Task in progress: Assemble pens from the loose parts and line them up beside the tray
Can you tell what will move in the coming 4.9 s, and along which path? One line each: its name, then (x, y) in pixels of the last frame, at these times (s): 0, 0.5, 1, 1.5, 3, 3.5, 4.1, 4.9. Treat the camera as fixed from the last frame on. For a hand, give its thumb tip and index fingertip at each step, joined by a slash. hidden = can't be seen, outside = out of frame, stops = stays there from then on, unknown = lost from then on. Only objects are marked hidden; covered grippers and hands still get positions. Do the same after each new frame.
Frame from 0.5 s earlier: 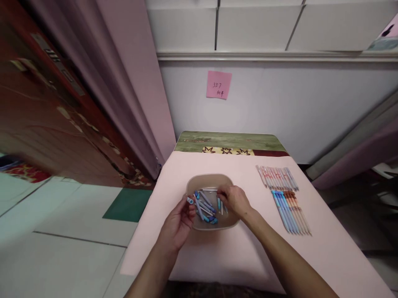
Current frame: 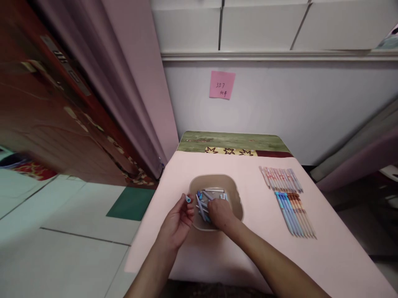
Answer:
light blue pen barrel: (188, 199) (186, 199) (187, 199) (188, 200) (216, 198) (213, 201) stops
small silver pen tip piece: hidden hidden (230, 183) (227, 180) (235, 193) (243, 203) (242, 207) (238, 213)
left hand: (187, 197)/(189, 196) (182, 197)/(186, 196) (183, 196)/(187, 196) (183, 198)/(187, 196) (211, 200)/(210, 198) (201, 199)/(201, 194) (206, 202)/(207, 198) (208, 200)/(208, 198)
right hand: (212, 209)/(211, 211) (228, 202)/(226, 198) (231, 187)/(229, 184) (229, 182)/(226, 188) (223, 202)/(221, 201) (229, 207)/(229, 206) stops

